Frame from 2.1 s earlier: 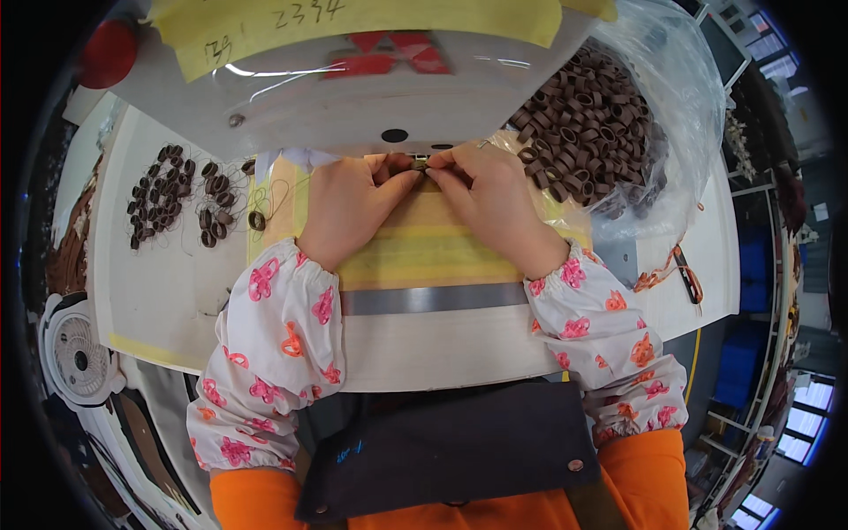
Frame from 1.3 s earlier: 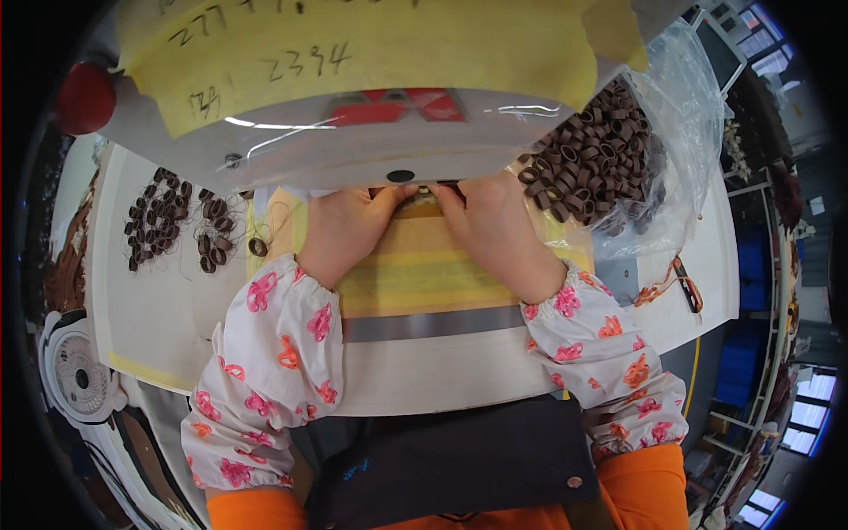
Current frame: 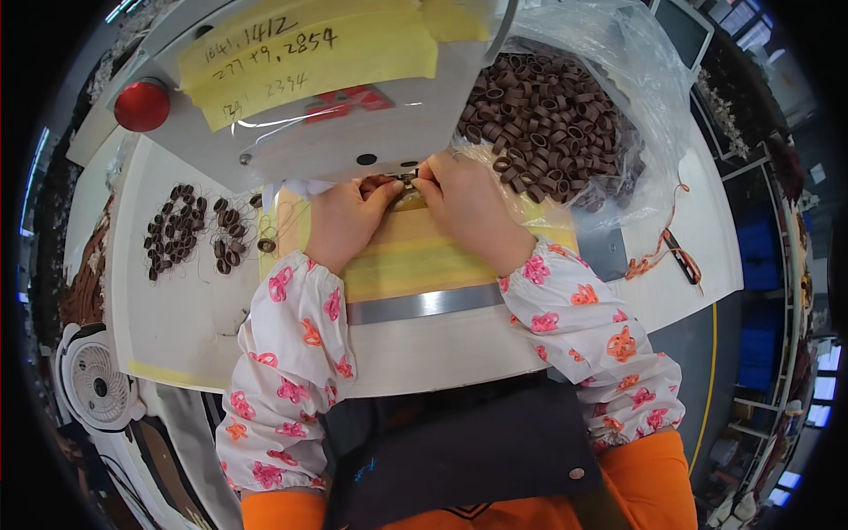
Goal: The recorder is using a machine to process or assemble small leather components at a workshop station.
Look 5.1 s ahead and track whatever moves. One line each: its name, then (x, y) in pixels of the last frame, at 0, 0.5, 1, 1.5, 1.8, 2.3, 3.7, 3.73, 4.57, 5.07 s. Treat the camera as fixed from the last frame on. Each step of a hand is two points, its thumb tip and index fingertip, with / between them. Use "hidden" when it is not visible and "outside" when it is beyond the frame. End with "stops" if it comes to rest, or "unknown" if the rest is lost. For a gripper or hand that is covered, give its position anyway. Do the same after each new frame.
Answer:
brown leather loop: (407, 180) (319, 222) (319, 210) stops
left hand: (399, 183)/(385, 189) (311, 218)/(305, 231) (423, 193)/(411, 162) (413, 176)/(408, 170) (412, 179)/(405, 164) (415, 187)/(407, 177) (420, 185)/(405, 177) (420, 185)/(406, 177) (425, 185)/(415, 174) (433, 182)/(422, 178)
right hand: (419, 183)/(430, 174) (505, 170)/(515, 159) (527, 159)/(530, 149) (527, 145)/(525, 138) (458, 190)/(456, 182) (466, 191)/(457, 182) (464, 189)/(457, 180) (464, 190)/(457, 180) stops

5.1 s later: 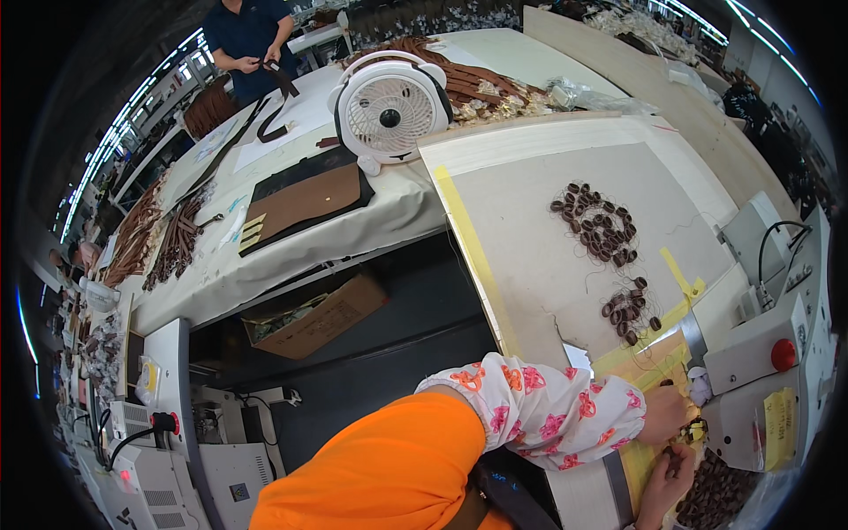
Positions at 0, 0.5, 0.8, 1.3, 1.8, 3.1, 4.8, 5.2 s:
left hand: (666, 430)/(667, 421) (666, 431)/(668, 421) (671, 430)/(673, 418) (664, 424)/(671, 415) (285, 133)/(268, 129) (627, 256)/(610, 265) (281, 178)/(270, 160) (284, 171)/(274, 153)

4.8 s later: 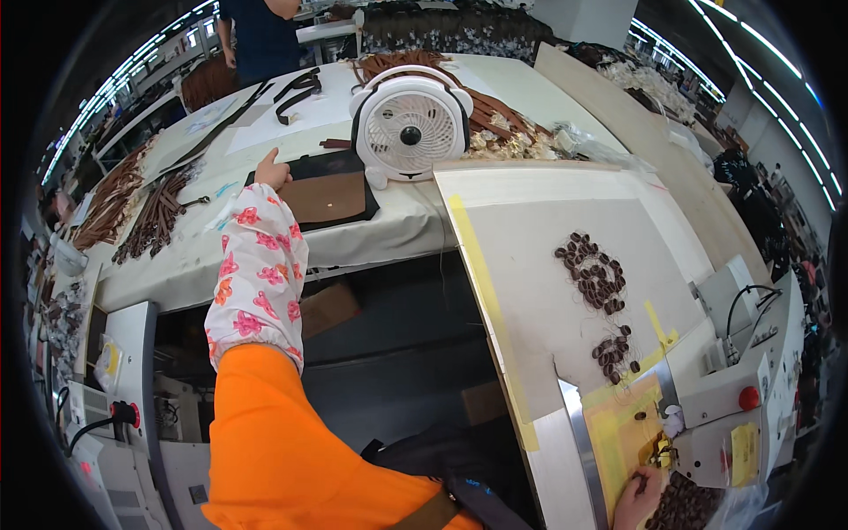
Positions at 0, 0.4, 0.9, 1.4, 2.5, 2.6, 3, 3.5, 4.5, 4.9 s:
left hand: (284, 171)/(275, 149) (289, 164)/(281, 143) (293, 155)/(286, 139) (668, 305)/(667, 309) (664, 376)/(648, 379) stops

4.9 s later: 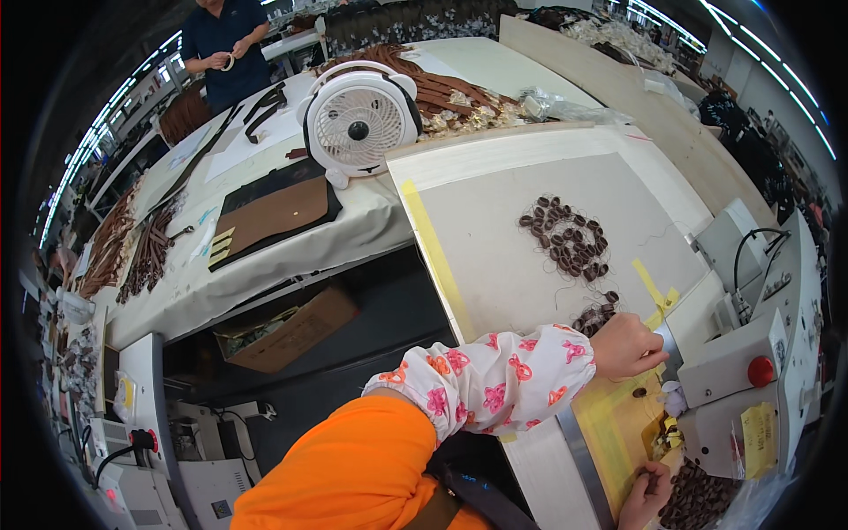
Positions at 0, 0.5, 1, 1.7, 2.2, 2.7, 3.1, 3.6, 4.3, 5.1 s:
small bunch of stitched leather loops: (596, 315) (596, 315) (589, 310) (589, 299) stops
left hand: (661, 352)/(642, 356) (659, 355)/(642, 357) (635, 345)/(634, 337) (635, 356)/(640, 340) (651, 364)/(650, 357) (646, 475)/(658, 463) (651, 423)/(659, 407) (658, 403)/(665, 387) (647, 427)/(654, 419) (646, 471)/(633, 457)
right hand: (647, 475)/(645, 466) (649, 474)/(648, 464) (646, 473)/(648, 466) (646, 473)/(649, 465) (649, 471)/(654, 462) (653, 470)/(666, 463) (648, 474)/(656, 466) (649, 472)/(658, 463) stops

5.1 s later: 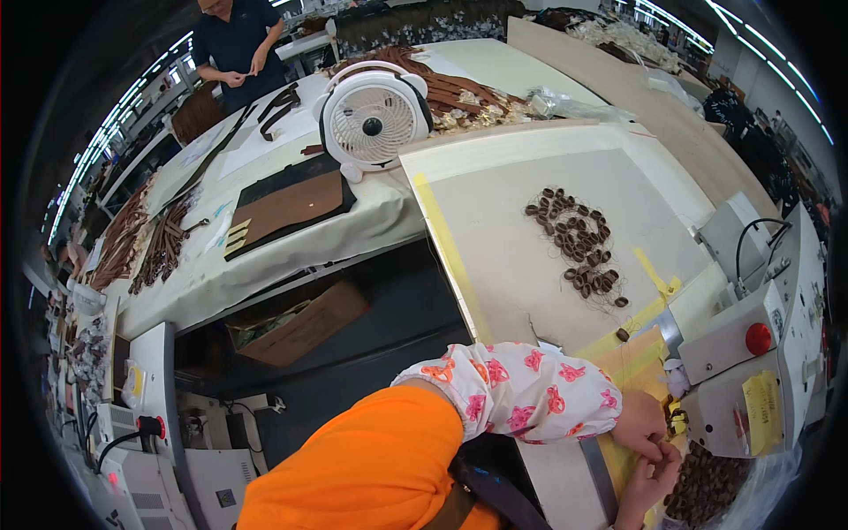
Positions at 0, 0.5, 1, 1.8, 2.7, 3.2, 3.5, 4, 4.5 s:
brown leather loop: hidden (650, 444) (651, 444) (648, 439) (654, 430) (665, 420) stops
left hand: (651, 456)/(638, 443) (641, 449)/(639, 441) (640, 452)/(637, 440) (637, 444)/(636, 438) (640, 425)/(641, 416) (652, 417)/(641, 401) (655, 415)/(655, 402) stops
right hand: (649, 454)/(660, 446) (643, 453)/(653, 446) (643, 456)/(653, 449) (639, 455)/(648, 448) (647, 433)/(654, 433) (660, 429)/(665, 428) stops

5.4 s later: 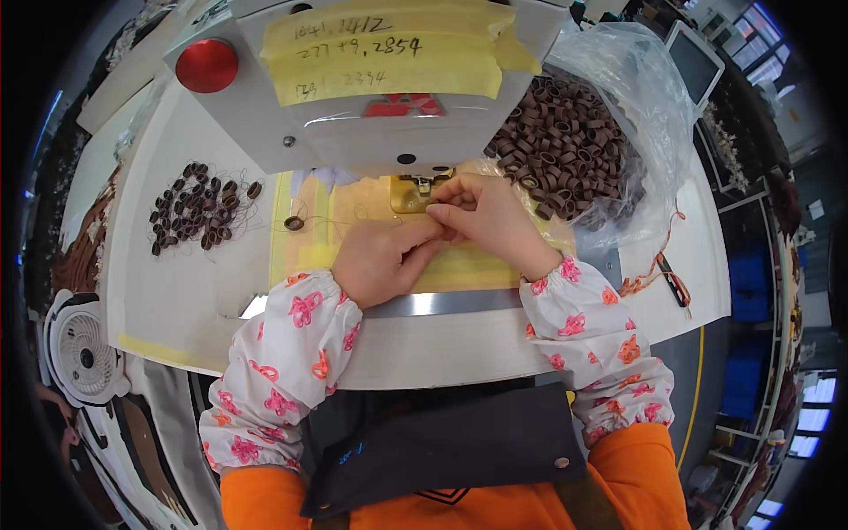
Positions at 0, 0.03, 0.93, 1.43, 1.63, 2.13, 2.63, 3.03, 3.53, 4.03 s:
brown leather loop: (448, 228) (447, 227) (421, 198) (425, 192) (427, 191) (428, 192) (421, 191) (423, 190) (418, 192) (339, 214)
left hand: (431, 243)/(439, 234) (427, 236)/(434, 227) (412, 205)/(407, 191) (417, 193)/(398, 197) (416, 190)/(398, 197) (418, 190)/(401, 194) (413, 190)/(399, 192) (414, 190)/(397, 195) (409, 206)/(393, 214) (331, 205)/(324, 195)
right hand: (431, 214)/(436, 207) (432, 217)/(438, 206) (431, 202)/(442, 197) (443, 190)/(447, 188) (445, 188)/(449, 188) (444, 187)/(452, 186) (441, 186)/(450, 185) (440, 188)/(449, 187) (441, 193)/(448, 191) (506, 181)/(502, 176)

